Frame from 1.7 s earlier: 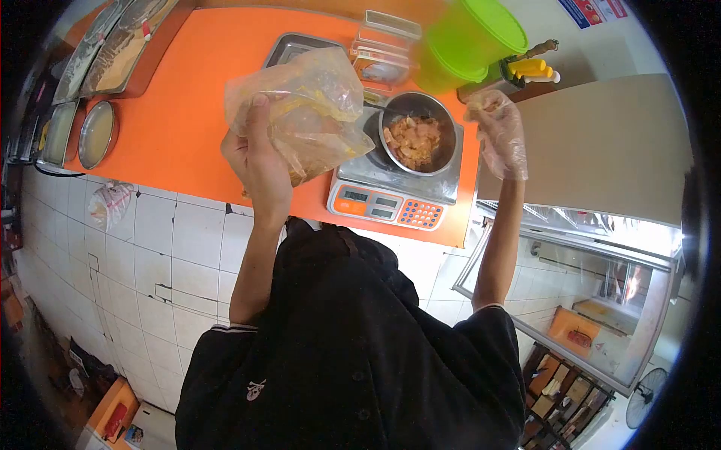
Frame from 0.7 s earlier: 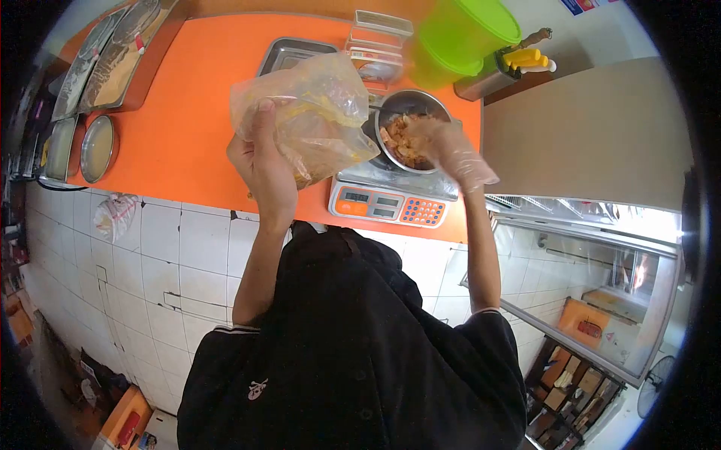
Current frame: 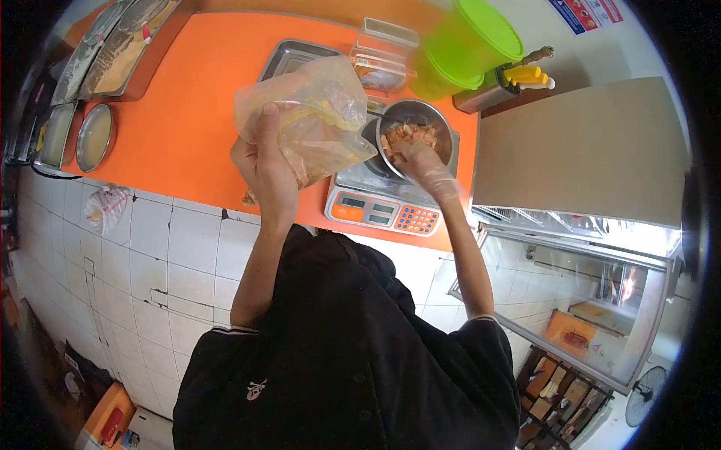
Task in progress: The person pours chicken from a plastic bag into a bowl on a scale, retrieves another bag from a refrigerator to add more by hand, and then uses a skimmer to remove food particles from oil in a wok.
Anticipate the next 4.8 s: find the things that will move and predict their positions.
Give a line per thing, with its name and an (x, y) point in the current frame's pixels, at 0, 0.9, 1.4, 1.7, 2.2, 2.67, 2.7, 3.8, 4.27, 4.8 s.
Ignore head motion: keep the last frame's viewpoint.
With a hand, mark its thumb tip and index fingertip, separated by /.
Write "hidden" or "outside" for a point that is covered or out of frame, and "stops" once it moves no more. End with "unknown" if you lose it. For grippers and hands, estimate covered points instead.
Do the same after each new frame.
clear plastic bag of chicken: (311, 121) (309, 124) (313, 128) (320, 126) (308, 126) (289, 125) (290, 125) (291, 123) (288, 120) (301, 125)
handful of raw chicken pieces: hidden (473, 128) (470, 138) (467, 135) (461, 131) (456, 128) (461, 128) hidden (444, 144) (447, 139)
left hand: (268, 112)/(289, 109) (269, 110)/(291, 108) (274, 111)/(298, 111) (281, 111)/(304, 112) (270, 117)/(293, 116) (256, 117)/(282, 115) (256, 116)/(282, 114) (255, 114)/(279, 111) (248, 111)/(272, 109) (263, 113)/(284, 110)
right hand: (405, 156)/(404, 151) (479, 113)/(474, 113) (472, 112)/(474, 109) (432, 131)/(431, 132) (416, 130)/(418, 132) (463, 99)/(455, 118) (468, 97)/(458, 116) (391, 144)/(394, 144) (448, 123)/(437, 137) (423, 132)/(424, 133)

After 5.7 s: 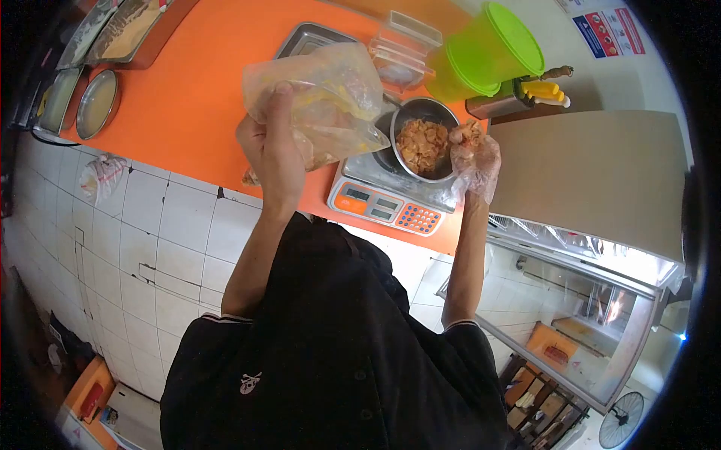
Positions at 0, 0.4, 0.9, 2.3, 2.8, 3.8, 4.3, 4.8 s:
clear plastic bag of chicken: (320, 106) (328, 107) (329, 110) (379, 54) (509, 146) (578, 321) (615, 300) (642, 254)
left hand: (282, 91)/(304, 91) (296, 83)/(316, 85) (298, 88)/(317, 87) (385, 64)/(401, 58) (557, 190)/(548, 192) (594, 328)/(592, 327) (640, 311)/(641, 309) (637, 275)/(640, 268)
right hand: (486, 130)/(472, 127) (495, 131)/(487, 129) (481, 123)/(472, 132) (373, 85)/(376, 78) (423, 122)/(421, 103) (571, 354)/(571, 346) (629, 307)/(631, 304) (655, 256)/(654, 252)

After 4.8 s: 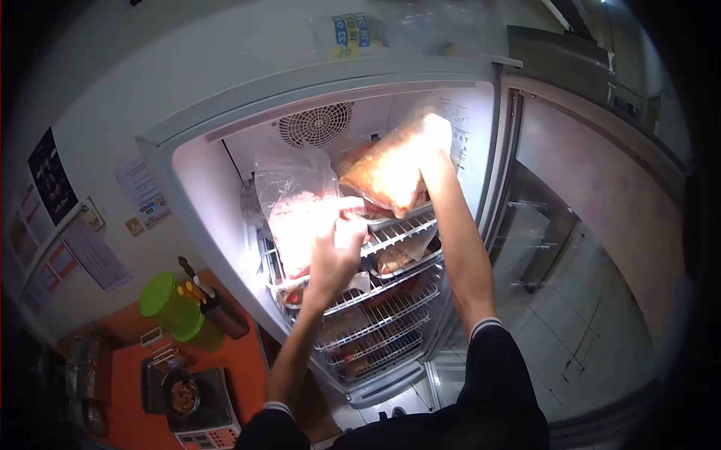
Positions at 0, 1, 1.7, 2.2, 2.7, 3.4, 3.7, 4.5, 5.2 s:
clear disposable glove: hidden (433, 160) (326, 367) (234, 448) (177, 395) (178, 397) (178, 397) (178, 397) hidden
glass refrigerator door: (575, 264) (575, 264) (575, 264) (575, 264) (575, 264) (470, 371) (418, 403) hidden hidden
left hand: (362, 225)/(357, 210) (462, 279)/(457, 245) (401, 411)/(353, 375) outside/(212, 436) (187, 397)/(178, 389) unknown
right hand: (412, 116)/(412, 117) (433, 189)/(416, 178) (312, 364)/(299, 316) outside outside unknown

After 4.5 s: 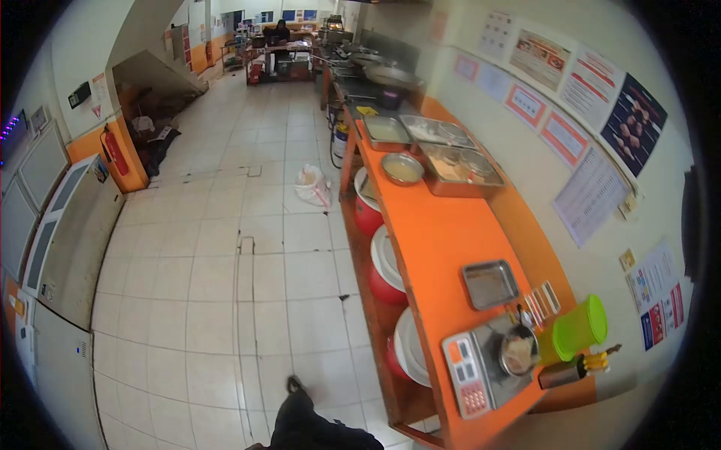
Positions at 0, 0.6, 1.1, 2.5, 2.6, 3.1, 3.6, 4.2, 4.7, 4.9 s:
left hand: (270, 437)/(268, 440) (243, 238)/(242, 240) (230, 201)/(230, 206) (288, 67)/(288, 65) (301, 58)/(302, 56) (329, 61)/(328, 62) stops
right hand: (500, 435)/(503, 437) (353, 274)/(355, 278) (310, 152)/(311, 154) (325, 71)/(324, 73) (328, 70)/(326, 71) (329, 65)/(330, 67) (330, 65)/(330, 67) stops

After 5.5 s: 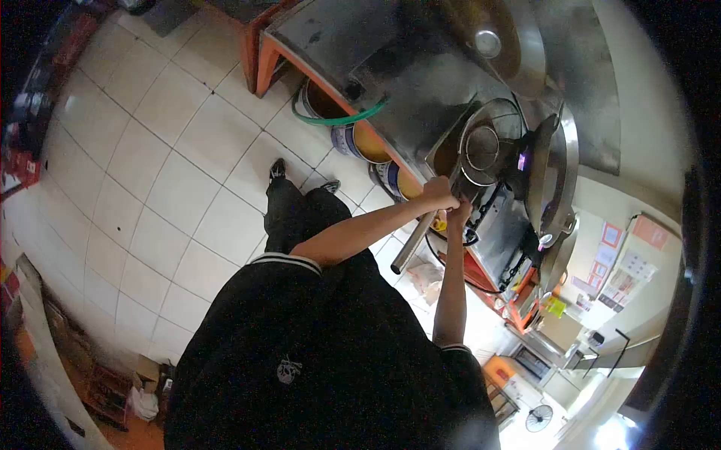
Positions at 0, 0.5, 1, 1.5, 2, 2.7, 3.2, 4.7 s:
metal slotted tongs: (455, 189) (458, 191) (488, 208) (481, 212) (474, 216) (491, 224) (496, 224) (506, 27)
left hand: (454, 207)/(442, 198) (443, 204)/(437, 191) (437, 204)/(429, 193) (438, 202)/(425, 187) (438, 198)/(425, 189) (436, 197)/(427, 199) (431, 196)/(423, 197) (437, 194)/(433, 194)
right hand: (451, 198)/(452, 192) (460, 199)/(458, 204) (497, 215)/(499, 222) (490, 228)/(486, 228) (489, 221)/(489, 225) (501, 236)/(501, 245) (501, 234)/(504, 238) (528, 48)/(529, 52)

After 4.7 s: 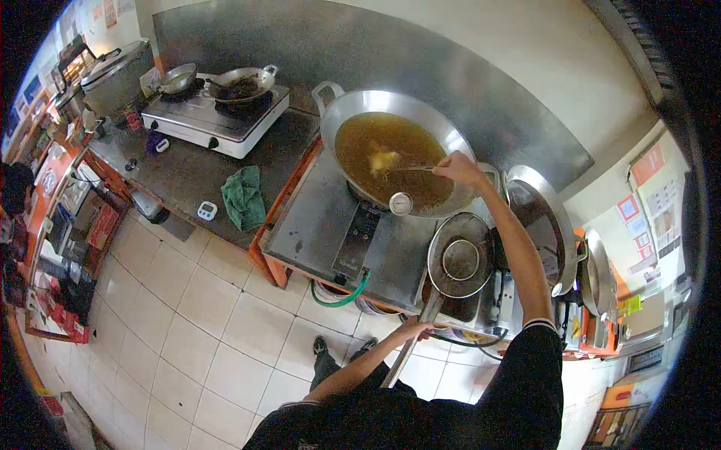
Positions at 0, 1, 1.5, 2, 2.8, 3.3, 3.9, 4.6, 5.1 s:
metal slotted tongs: (412, 168) (456, 150) (443, 179) (435, 154) (402, 152) (434, 153) (409, 164) (446, 140) (505, 192)
right hand: (435, 172)/(440, 172) (485, 170)/(486, 169) (462, 184)/(466, 184) (470, 169)/(471, 170) (429, 163)/(432, 169) (460, 165)/(463, 164) (431, 174)/(433, 174) (476, 173)/(479, 167) (512, 234)/(511, 235)

